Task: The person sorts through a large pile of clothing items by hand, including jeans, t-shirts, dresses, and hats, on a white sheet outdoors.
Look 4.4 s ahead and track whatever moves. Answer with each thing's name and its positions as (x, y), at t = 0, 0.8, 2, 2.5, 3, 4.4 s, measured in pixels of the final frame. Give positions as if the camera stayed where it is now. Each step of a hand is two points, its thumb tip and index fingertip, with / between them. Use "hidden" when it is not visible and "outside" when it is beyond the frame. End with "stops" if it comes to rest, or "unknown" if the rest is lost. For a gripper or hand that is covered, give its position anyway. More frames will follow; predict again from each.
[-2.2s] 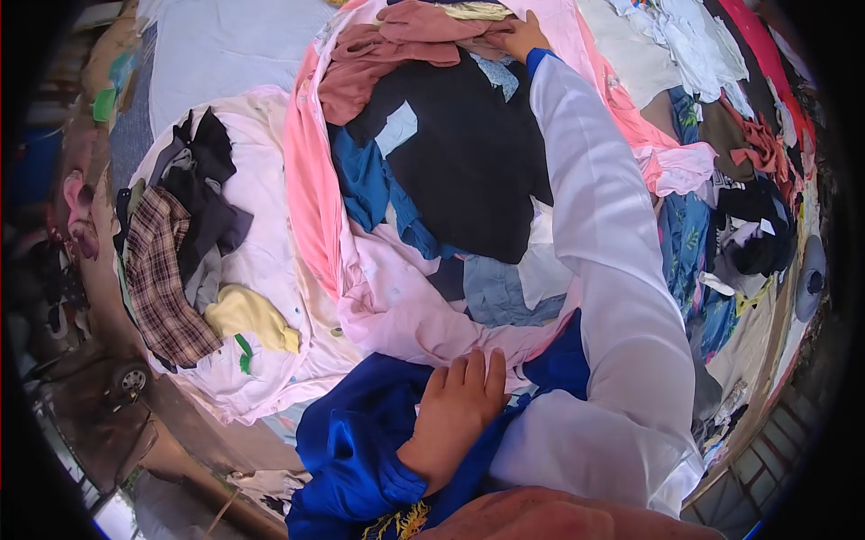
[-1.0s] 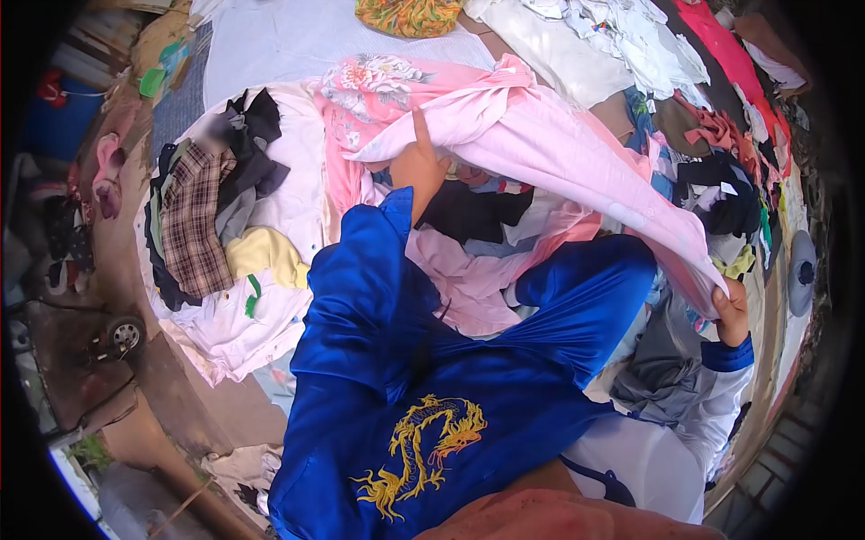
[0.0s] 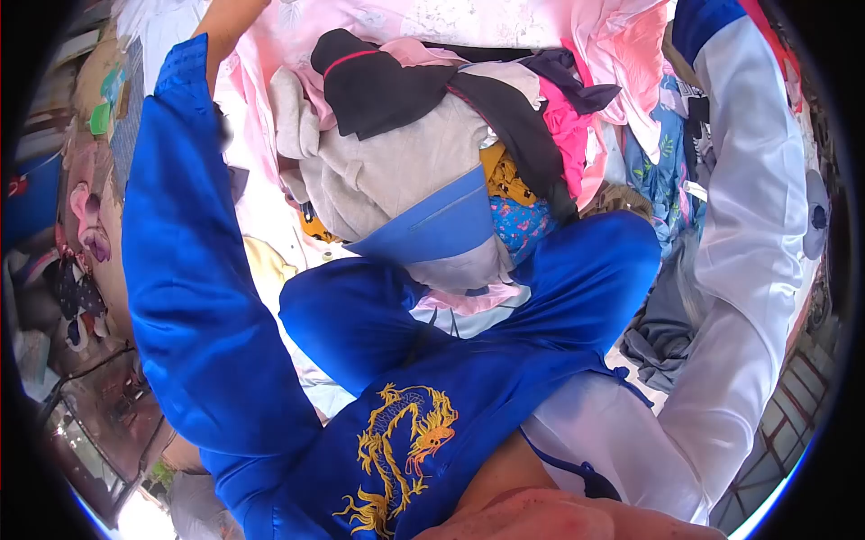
pink wrapping sheet: (473, 24) (511, 30) stops
grey coat with blue lining and fur collar: (406, 189) (415, 234) hidden (449, 287) (424, 203) (433, 218)
left hand: outside (338, 231)/(310, 209) unknown
right hand: outside (639, 220)/(625, 201) unknown

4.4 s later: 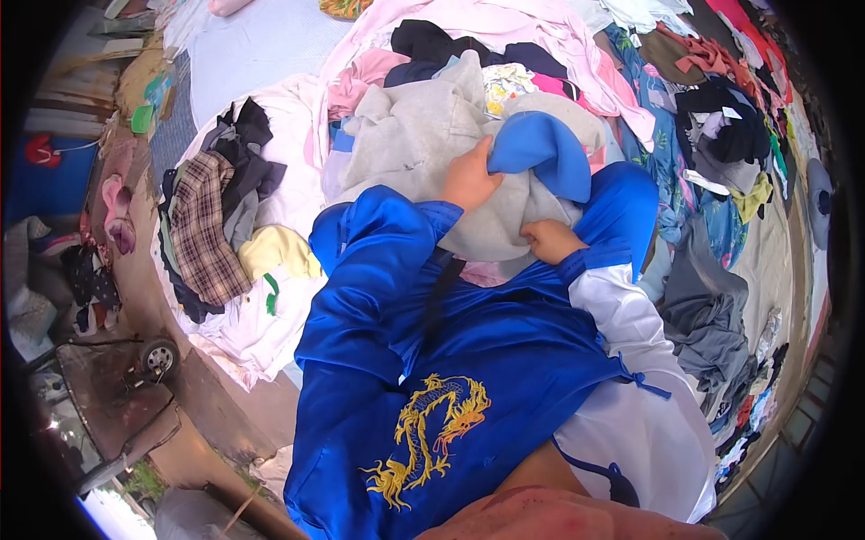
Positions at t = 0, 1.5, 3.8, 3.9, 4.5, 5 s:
grey coat with blue lining and fur collar: (453, 162) (457, 168) (490, 132) (472, 131) (454, 134) (417, 126)
left hand: (500, 176)/(491, 141) (411, 219)/(400, 198) (540, 140)/(534, 97) (529, 113)/(521, 74) (370, 57)/(402, 31) (225, 101)/(258, 50)
right hand: (534, 242)/(524, 234) (541, 171)/(536, 178) unknown

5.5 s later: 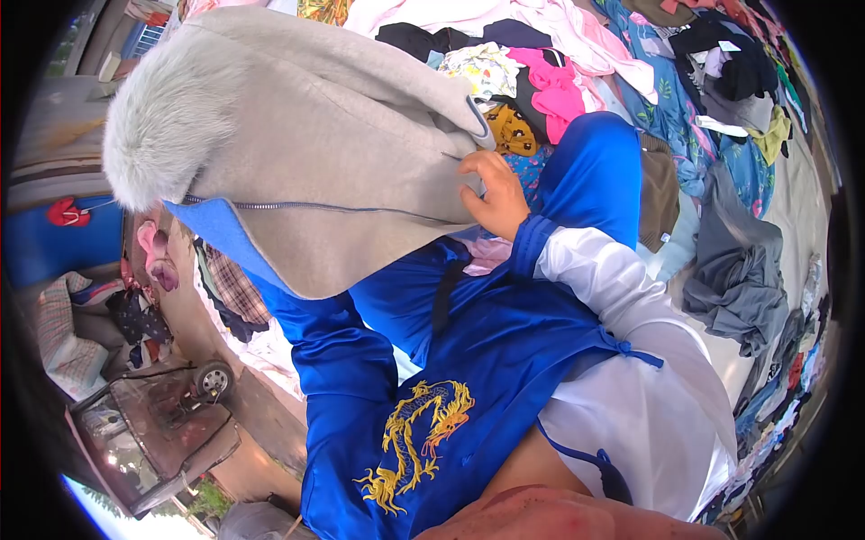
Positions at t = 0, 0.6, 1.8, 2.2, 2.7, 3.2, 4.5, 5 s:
grey coat with blue lining and fur collar: (324, 148) (377, 105) (304, 165) (201, 252) (250, 249) stops
white floral garment: (480, 70) (480, 70) (480, 70) (480, 70) (480, 73) (438, 57) (432, 127) (451, 143)
left hand: (167, 200)/(183, 147) (63, 230)/(111, 81) (92, 241)/(89, 238) (145, 236)/(144, 236) (436, 130)/(422, 120) (419, 105)/(397, 82) (380, 214)/(371, 184) (415, 177)/(399, 174)
right hand: (463, 194)/(461, 176) (470, 273)/(463, 261) (504, 204)/(499, 189) (497, 173)/(497, 163) (506, 75)/(520, 77) (460, 29)/(457, 31) (546, 159)/(557, 155) (510, 143)/(518, 128)

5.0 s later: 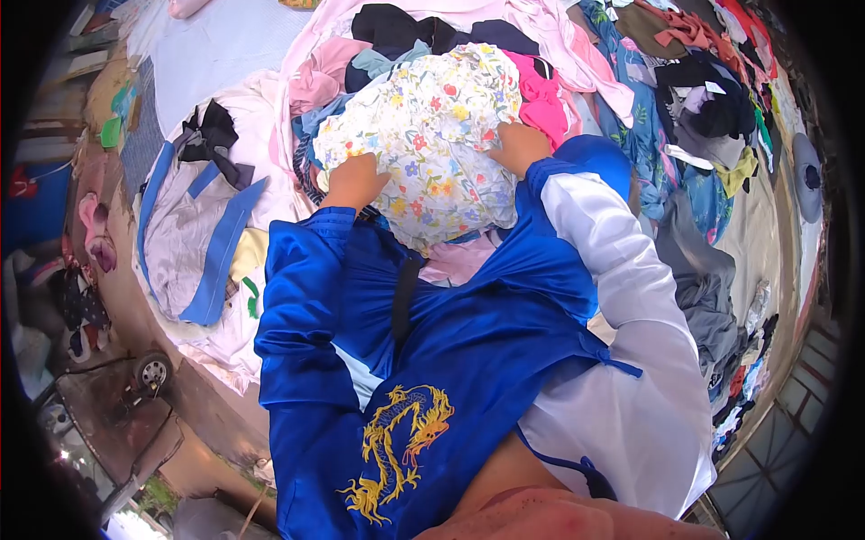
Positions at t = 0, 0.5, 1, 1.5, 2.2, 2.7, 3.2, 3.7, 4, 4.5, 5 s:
white floral garment: (426, 142) (434, 148) (431, 152) (446, 167) (482, 217) (567, 115) outside (403, 56) (388, 109) (444, 167) (431, 116)
left hand: (388, 176)/(369, 171) (399, 160)/(379, 154) (398, 161)/(380, 152) (452, 217)/(476, 203) (518, 205)/(542, 205) outside unknown
right hand: (494, 153)/(504, 138) (515, 159)/(517, 153) (527, 235)/(522, 219) (530, 333)/(536, 320) (557, 395)/(580, 379) (770, 164)/(778, 175) unknown

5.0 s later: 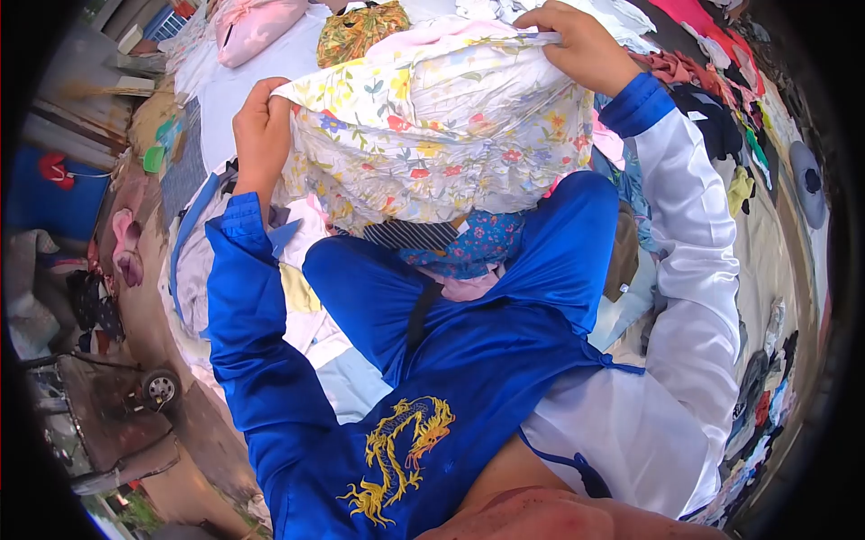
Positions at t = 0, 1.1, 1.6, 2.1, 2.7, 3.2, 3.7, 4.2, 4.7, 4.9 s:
white floral garment: (432, 135) (398, 62) (398, 96) (350, 166) (251, 500) hidden hidden hidden hidden hidden
white shirt with round logo: (380, 169) (380, 169) (380, 169) (380, 169) (428, 146) (424, 117) (435, 133) (435, 126) (349, 39) (322, 39)
left hand: (279, 97)/(290, 87) (154, 4)/outside (177, 9)/(192, 8) (239, 172)/(240, 157) (258, 492)/(253, 492) (251, 399)/(243, 396) (414, 166)/(404, 155) (373, 151)/(368, 152) (412, 124)/(367, 102) (402, 106)/(351, 88)
right hand: (547, 40)/(524, 22) outside outside (440, 78)/(429, 65) (472, 167)/(470, 162) (449, 58)/(439, 44) outside (473, 161)/(484, 129) outside outside

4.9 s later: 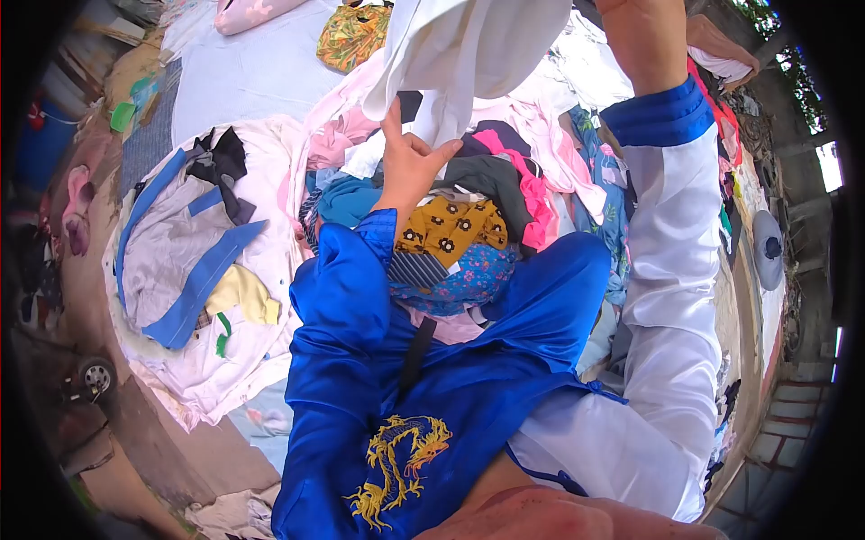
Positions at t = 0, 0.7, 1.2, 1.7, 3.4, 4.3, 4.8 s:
white shirt with round logo: (466, 47) (458, 283) (541, 28) hidden hidden hidden hidden
white shirt with dark striped trim: (365, 155) (365, 155) (365, 155) (403, 132) hidden hidden hidden
dark green bear-print sweatshirt: (489, 182) (489, 182) (489, 182) (489, 182) (489, 182) (491, 147) (573, 149)
left hand: (454, 141)/(396, 100) (468, 229)/(460, 235) (457, 231)/(453, 212) (450, 230)/(448, 213) (408, 150)/(391, 145) (441, 186)/(419, 143) (355, 126)/(358, 104)
right hand: outside (488, 311)/(473, 304) (567, 8)/(578, 3) (444, 127)/(444, 129) (583, 79)/(579, 75) (523, 111)/(520, 96) (764, 66)/(756, 44)

